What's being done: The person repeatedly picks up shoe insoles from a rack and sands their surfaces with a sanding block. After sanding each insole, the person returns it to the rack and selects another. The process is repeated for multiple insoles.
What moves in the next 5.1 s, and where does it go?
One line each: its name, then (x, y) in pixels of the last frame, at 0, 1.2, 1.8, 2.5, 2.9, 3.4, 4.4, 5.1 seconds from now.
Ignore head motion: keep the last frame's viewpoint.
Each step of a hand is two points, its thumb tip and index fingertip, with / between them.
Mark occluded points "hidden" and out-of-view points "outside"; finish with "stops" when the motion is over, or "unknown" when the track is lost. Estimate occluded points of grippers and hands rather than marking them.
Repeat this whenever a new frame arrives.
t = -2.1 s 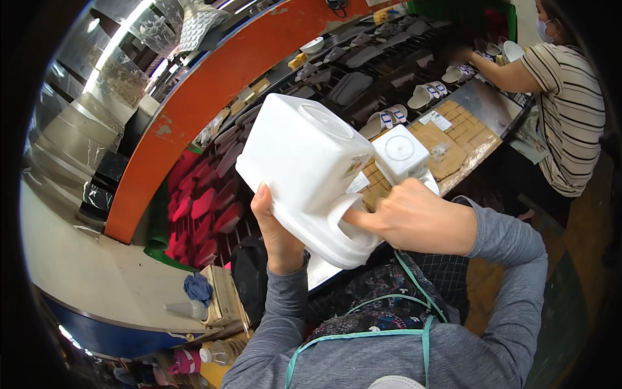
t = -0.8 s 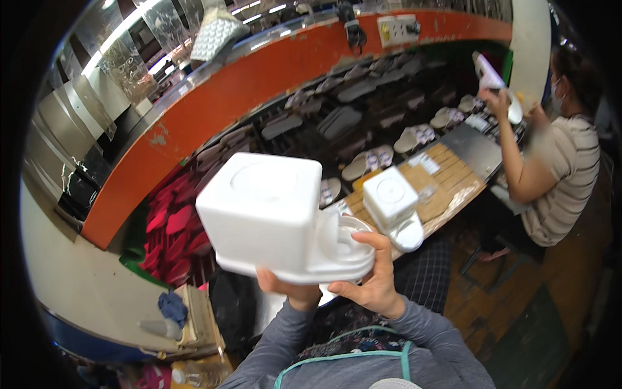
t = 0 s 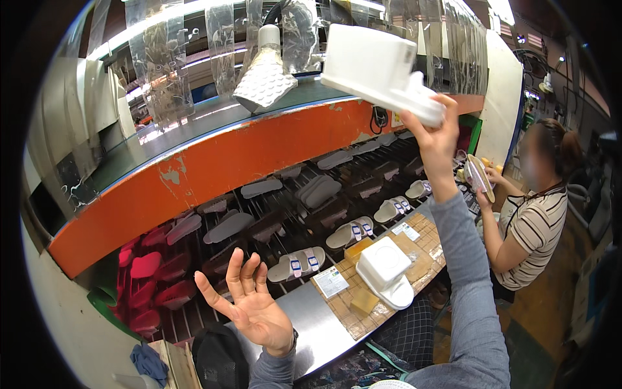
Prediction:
white plastic glue dispenser: (379, 70) (394, 73) (395, 74) (396, 78) (396, 75) (381, 89) hidden hidden
tan sanding block: (364, 301) (364, 301) (364, 301) (364, 301) (364, 301) (364, 301) (426, 302) (390, 298)
sandal with pink buckled straps: (296, 264) (296, 264) (296, 264) (296, 264) (296, 264) (296, 264) (317, 317) (344, 312)
left hand: (234, 311)/(195, 272) (215, 275)/(193, 245) (221, 272)/(200, 242) (233, 274)/(209, 246) (232, 272)/(208, 245) (213, 284)/(243, 298) (333, 330)/(324, 325) (310, 310)/(338, 298)
right hand: (403, 114)/(429, 96) (409, 90)/(421, 72) (416, 95)/(421, 82) (426, 105)/(429, 88) (430, 101)/(432, 78) (393, 283)/(398, 290) (425, 310)/(430, 294) (395, 308)/(397, 285)

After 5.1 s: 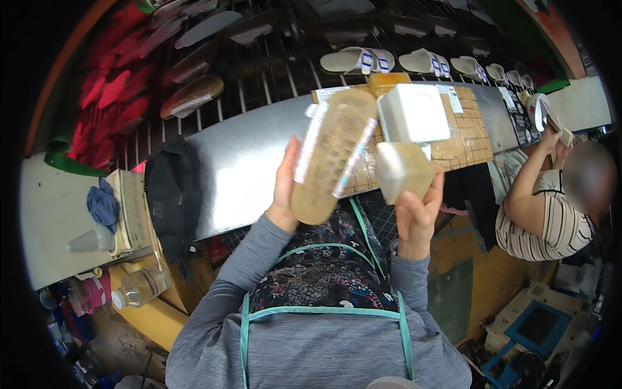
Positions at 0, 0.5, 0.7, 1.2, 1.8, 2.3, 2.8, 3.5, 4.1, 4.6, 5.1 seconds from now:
tan sanding block: (404, 171) (328, 187) (331, 164) (334, 172) (357, 155) (297, 187) (290, 180) (362, 175) (376, 193) (435, 191) (332, 215)
sandal with pink buckled straps: (333, 156) (307, 174) (309, 178) (317, 178) (328, 139) (241, 106) (249, 104) (285, 122) (256, 119) (254, 138) (310, 160)
left hand: (288, 139)/(332, 133) (266, 165)/(302, 146) (270, 168)/(309, 153) (278, 161)/(318, 151) (279, 125)/(328, 115) (204, 148)/(237, 108) (205, 128)/(238, 95) (235, 127)/(281, 101) (204, 132)/(231, 110) (194, 125)/(229, 99) (280, 110)/(311, 111)
right hand: (405, 190)/(421, 158) (327, 215)/(334, 186) (326, 188)/(343, 161) (335, 191)/(340, 166) (352, 185)/(364, 148) (296, 212)/(307, 173) (302, 202)/(287, 178) (337, 183)/(371, 167) (373, 207)/(383, 183) (430, 200)/(444, 182) (344, 223)/(328, 201)

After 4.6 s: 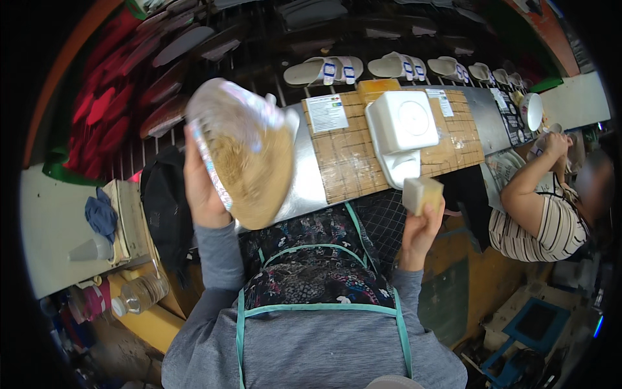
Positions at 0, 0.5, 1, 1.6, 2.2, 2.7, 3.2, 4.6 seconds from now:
tan sanding block: (423, 195) (315, 223) (322, 170) (316, 220) (301, 195) (296, 210) (317, 213) (297, 199)
sandal with pink buckled straps: (241, 151) (291, 171) (293, 199) (299, 146) (229, 138) (243, 141) (270, 155) (267, 138)
left hand: (184, 140)/(216, 113) (265, 123)/(295, 122) (284, 141)/(307, 152) (276, 91)/(297, 102) (174, 122)/(201, 106) (195, 109)/(223, 100) (227, 108)/(262, 101) (222, 108)/(241, 108)
right hand: (417, 205)/(431, 186) (328, 231)/(310, 210) (330, 189)/(324, 165) (334, 237)/(314, 223) (309, 215)/(301, 192) (306, 224)/(289, 204) (322, 231)/(307, 209) (303, 210)/(317, 177)

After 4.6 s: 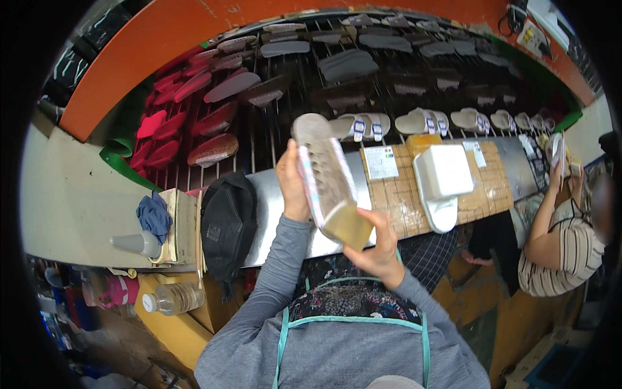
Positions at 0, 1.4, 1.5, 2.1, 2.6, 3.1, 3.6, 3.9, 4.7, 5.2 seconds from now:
tan sanding block: (348, 226) (451, 231) (450, 234) (393, 218) (393, 200) (375, 225) (392, 192) (365, 219) (379, 227) (404, 191)
sandal with pink buckled straps: (326, 175) (263, 120) stops
sandal with pink buckled straps: (358, 126) (382, 193) (377, 196) (382, 213) (372, 211) (376, 188) (383, 177) (340, 150) (353, 157) (387, 168)
left hand: (288, 146)/(304, 149) (377, 219)/(368, 211) (381, 226)/(375, 205) (341, 199)/(373, 194) (338, 200)/(371, 193) (339, 177)/(372, 174) (333, 171)/(369, 160) (294, 175)/(322, 149) (297, 169)/(328, 147) (327, 167)/(362, 152)
right hand: (350, 238)/(366, 207) (446, 239)/(460, 228) (446, 240)/(459, 228) (391, 237)/(399, 212) (390, 219)/(399, 193) (379, 243)/(374, 222) (395, 211)/(398, 182) (364, 238)/(374, 209) (376, 239)/(394, 216) (393, 212)/(412, 187)

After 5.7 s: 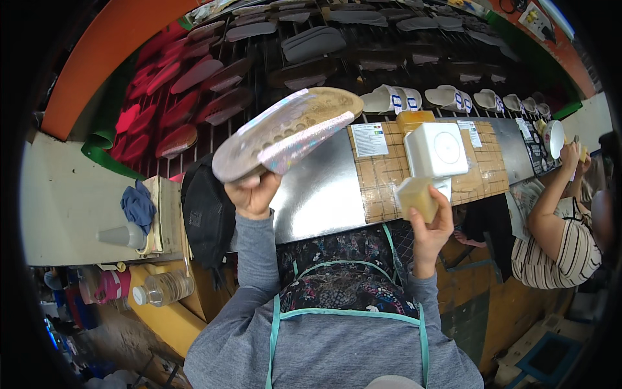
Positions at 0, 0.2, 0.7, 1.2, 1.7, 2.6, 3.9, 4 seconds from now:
tan sanding block: (416, 199) (438, 196) (389, 192) (370, 203) (396, 181) (367, 220) (389, 171) (383, 176)
sandal with pink buckled straps: (287, 133) (301, 135) (352, 191) (357, 189) (366, 164) (307, 145) (358, 183) (355, 180)
left hand: (229, 177)/(245, 129) (220, 171)/(241, 129) (333, 139)/(359, 143) (343, 137)/(364, 151) (337, 108)/(362, 115) (260, 108)/(294, 103) (324, 127)/(351, 133) (323, 127)/(350, 135)
right hand: (411, 210)/(428, 187) (433, 204)/(453, 184) (389, 211)/(404, 186) (377, 222)/(371, 198) (396, 210)/(399, 180) (368, 233)/(360, 212) (373, 196)/(405, 169) (371, 197)/(401, 165)

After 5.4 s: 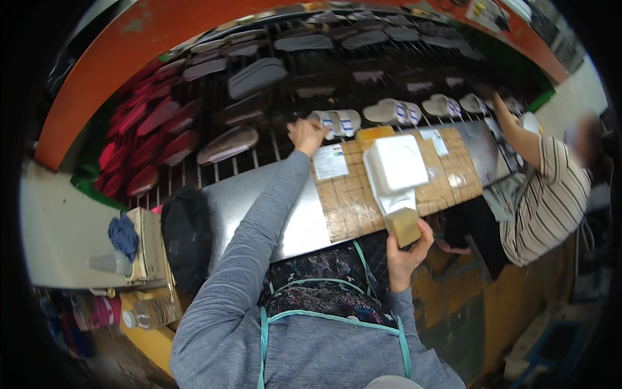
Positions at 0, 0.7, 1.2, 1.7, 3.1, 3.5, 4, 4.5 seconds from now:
tan sanding block: (403, 227) (399, 218) (302, 241) (328, 205) (316, 230) (306, 234) (348, 213) (331, 224)
sandal with pink buckled straps: (332, 124) (325, 179) (294, 211) (298, 225) (266, 155) (267, 160) (283, 170) (286, 158)
left hand: (329, 129)/(318, 128) (340, 195)/(330, 172) (263, 205)/(299, 196) (277, 212)/(313, 202) (242, 184)/(275, 151) (236, 172)/(276, 146) (246, 173)/(279, 151) (251, 175)/(285, 148)
right hand: (396, 232)/(419, 222) (396, 231)/(416, 210) (311, 253)/(301, 227) (328, 226)/(330, 197) (315, 248)/(331, 213) (304, 250)/(310, 232) (337, 225)/(358, 207) (325, 239)/(343, 215)

